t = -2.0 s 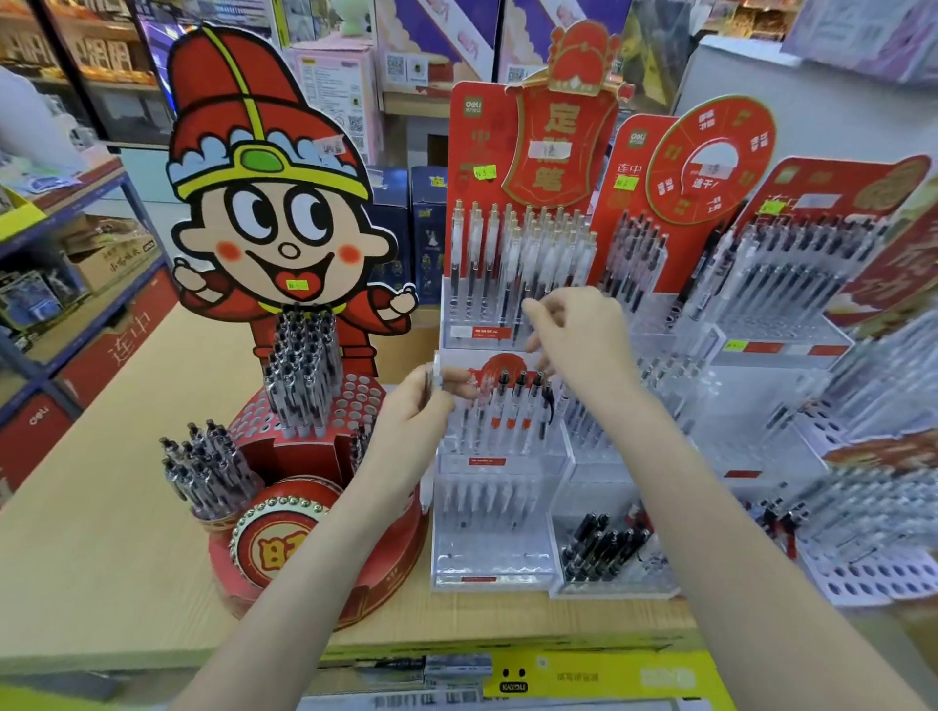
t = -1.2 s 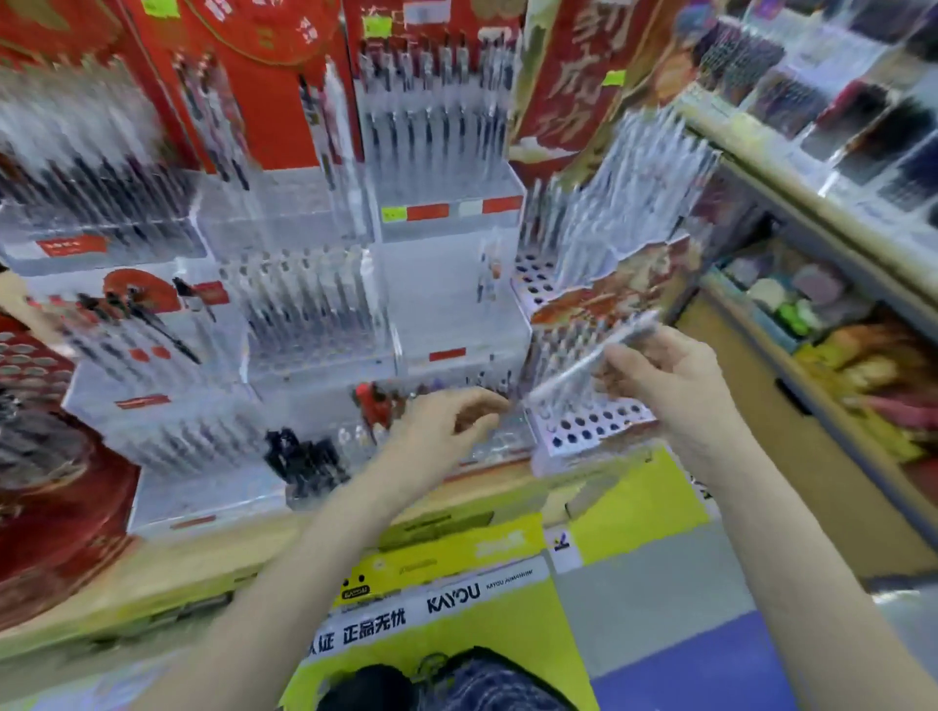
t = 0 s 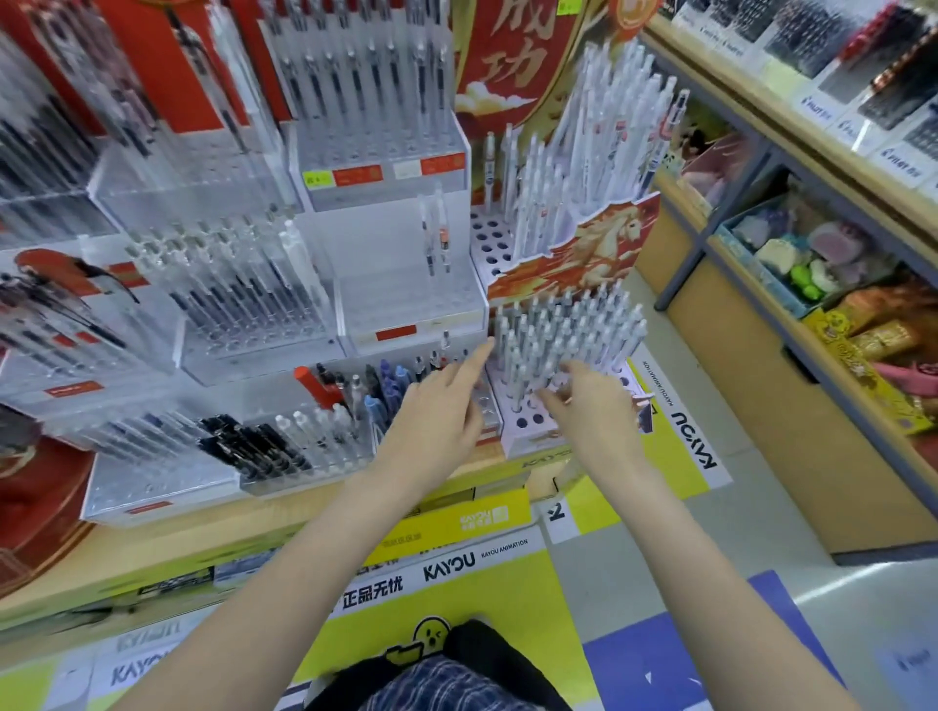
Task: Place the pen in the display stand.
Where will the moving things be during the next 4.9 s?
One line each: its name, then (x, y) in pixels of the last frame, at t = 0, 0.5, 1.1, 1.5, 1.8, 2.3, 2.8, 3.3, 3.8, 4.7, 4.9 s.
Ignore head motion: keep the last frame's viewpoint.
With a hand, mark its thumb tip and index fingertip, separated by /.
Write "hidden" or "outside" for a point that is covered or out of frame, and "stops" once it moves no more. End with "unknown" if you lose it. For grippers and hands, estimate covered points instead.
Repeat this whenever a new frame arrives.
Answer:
bunch of white pens: hidden hidden outside outside outside (49, 198) (36, 220) outside outside outside outside
bunch of assorted pens: hidden hidden (40, 180) (40, 180) (40, 180) (62, 172) (67, 192) outside outside outside outside
left hand: (479, 395)/(494, 330) outside outside outside outside (42, 179)/(54, 173) (38, 188)/(33, 173) outside outside outside outside
right hand: (541, 385)/(557, 376) outside outside outside outside/(23, 192) (54, 174)/(78, 159) (63, 203)/(78, 185) outside outside outside outside

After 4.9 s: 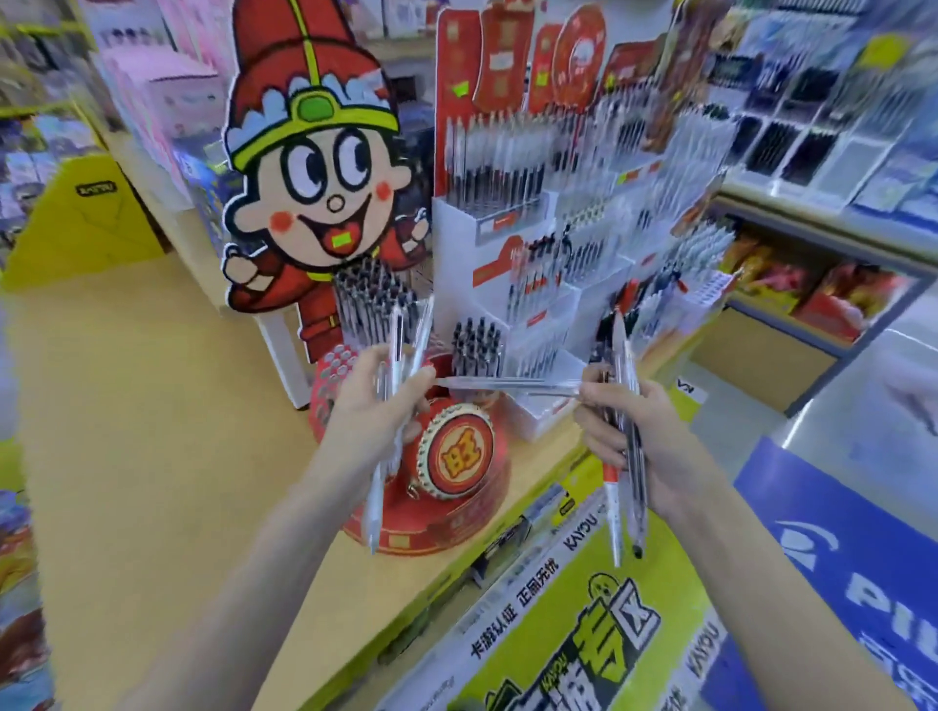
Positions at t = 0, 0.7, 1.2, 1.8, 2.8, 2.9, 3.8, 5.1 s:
bunch of white pens: (393, 403) (547, 321) (549, 346) (537, 348) (578, 290) (577, 293) (569, 292) (348, 450)
bunch of assorted pens: (624, 432) (684, 291) (599, 273) (600, 290) (613, 266) (614, 265) (637, 231) (474, 271)
left hand: (432, 366)/(420, 349) (559, 300)/(544, 291) (558, 341)/(546, 328) (548, 340)/(528, 328) (610, 271)/(576, 268) (617, 272)/(574, 276) (610, 284)/(566, 281) (363, 427)/(342, 436)
right hand: (567, 390)/(586, 391) (638, 262)/(647, 270) (593, 288)/(609, 285) (594, 306)/(614, 298) (589, 218)/(598, 230) (593, 215)/(596, 228) (596, 226)/(594, 224) (452, 296)/(455, 299)

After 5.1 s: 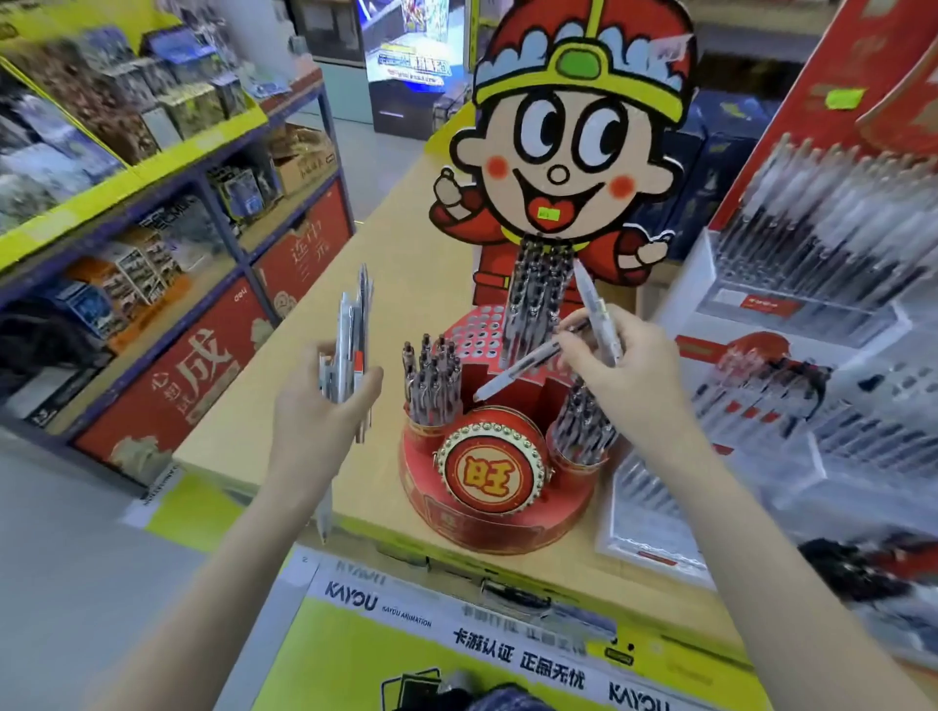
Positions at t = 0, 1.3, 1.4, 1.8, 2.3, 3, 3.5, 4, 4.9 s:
bunch of white pens: (346, 367) (328, 322) (324, 322) (334, 326) (368, 297) (593, 318) (748, 399) (616, 427) (640, 452)
bunch of assorted pens: (598, 320) (390, 323) (392, 326) (405, 346) (450, 365) (855, 429) (903, 440) (765, 517) (792, 482)
dark gel pen with label: hidden hidden hidden hidden hidden (725, 347) (820, 517) (711, 510) hidden
left hand: (378, 364)/(358, 355) (348, 336)/(333, 323) (345, 335)/(330, 323) (352, 340)/(339, 326) (384, 316)/(379, 306) (661, 333)/(643, 314) (811, 427)/(816, 390) (653, 443)/(639, 427) (672, 475)/(662, 457)
right hand: (559, 328)/(558, 332) (386, 333)/(375, 341) (386, 334)/(384, 348) (391, 352)/(406, 361) (457, 309)/(426, 304) (796, 359)/(771, 392) (805, 437)/(810, 442) (727, 502)/(732, 521) (783, 489)/(796, 502)

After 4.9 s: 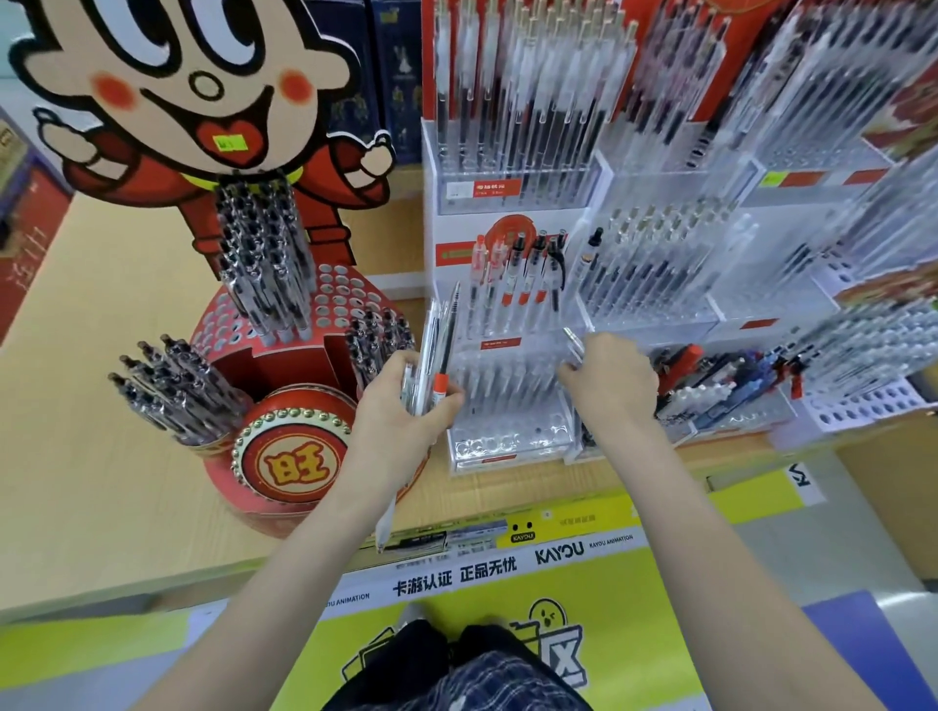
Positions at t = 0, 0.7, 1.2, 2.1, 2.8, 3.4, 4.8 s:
bunch of white pens: (425, 381) (429, 379) (455, 375) (432, 358) (420, 207) (386, 175) (385, 204)
bunch of assorted pens: (575, 347) (598, 338) (573, 362) (673, 398) (683, 53) (478, 32) hidden
clear pen with black ink: hidden hidden hidden (535, 361) (584, 95) hidden hidden
left hand: (461, 391)/(446, 378) (465, 384)/(448, 373) (488, 392)/(469, 380) (471, 352)/(475, 348) (450, 207)/(450, 199) (416, 183)/(414, 176) (424, 192)/(424, 193)
right hand: (570, 357)/(582, 363) (593, 353)/(606, 368) (577, 373)/(590, 373) (605, 384)/(616, 378) (630, 60)/(616, 101) (504, 43)/(505, 64) outside/(572, 34)

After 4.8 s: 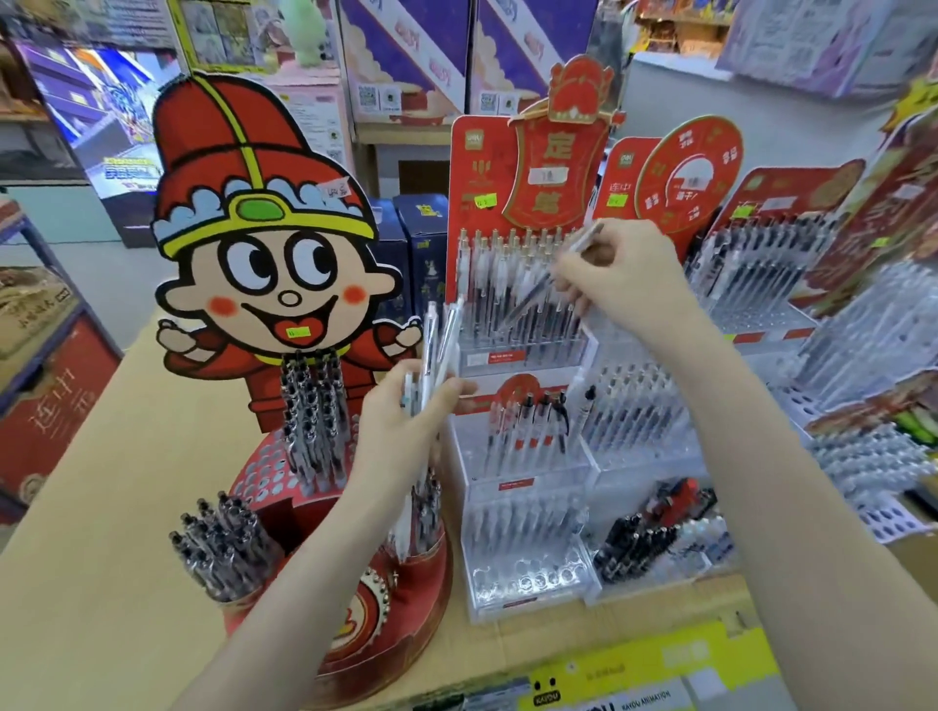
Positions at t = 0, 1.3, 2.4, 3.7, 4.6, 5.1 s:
bunch of white pens: (427, 384) (419, 396) (663, 463) (872, 506) (870, 497) (865, 495)
clear pen with black ink: (554, 274) (508, 315) hidden hidden hidden hidden
white pen: hidden hidden (772, 483) (875, 501) hidden hidden
white pen: hidden hidden hidden hidden outside (922, 482)
left hand: (457, 376)/(456, 374) (446, 384)/(448, 384) (708, 453)/(704, 452) (870, 490)/(889, 496) (874, 478)/(897, 478) (875, 486)/(885, 488)
right hand: (556, 256)/(559, 271) (509, 282)/(518, 309) (788, 440)/(795, 457) (868, 485)/(866, 493) outside (933, 464)/(930, 474)

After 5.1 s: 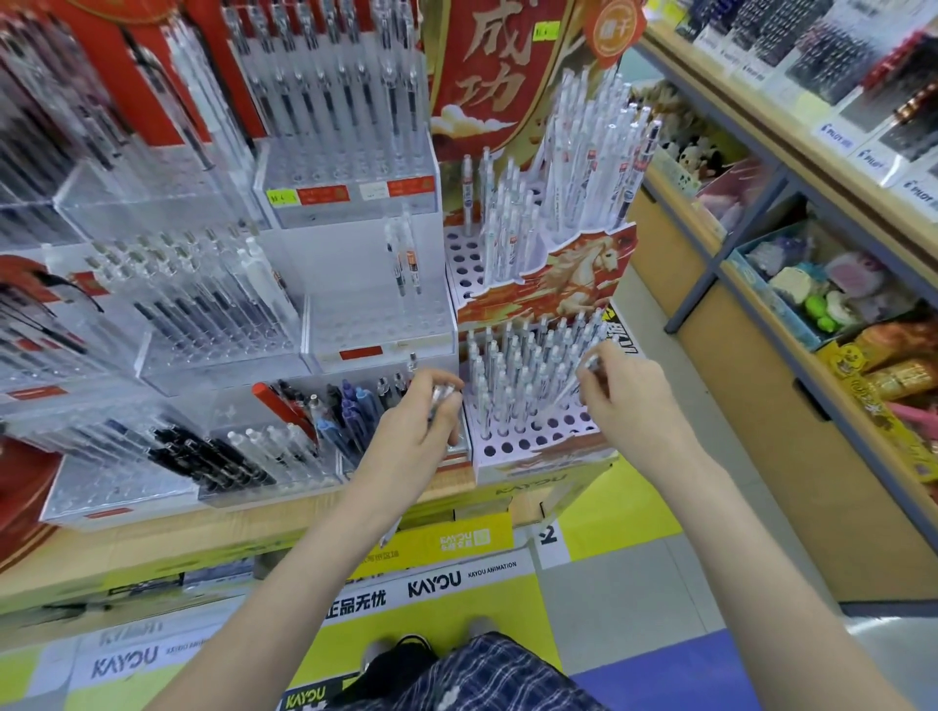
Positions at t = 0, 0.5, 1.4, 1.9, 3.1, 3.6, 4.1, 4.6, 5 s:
bunch of white pens: (435, 403) (436, 451) (473, 404) (465, 398) hidden hidden hidden hidden hidden
white pen: hidden hidden hidden hidden (473, 396) (584, 415) (603, 390) (607, 376) (610, 367)
left hand: (457, 392)/(466, 394) (457, 391)/(475, 390) (491, 394)/(493, 382) (484, 393)/(487, 387) (462, 323)/(483, 306) (578, 362)/(584, 348) (500, 391)/(511, 389) (495, 407)/(504, 392) (564, 385)/(574, 340)
right hand: (581, 362)/(585, 375) (550, 398)/(549, 394) (614, 370)/(640, 360) (601, 375)/(615, 383) (514, 399)/(510, 404) (564, 399)/(564, 391) (592, 389)/(593, 392) (582, 391)/(584, 405) (614, 362)/(630, 357)

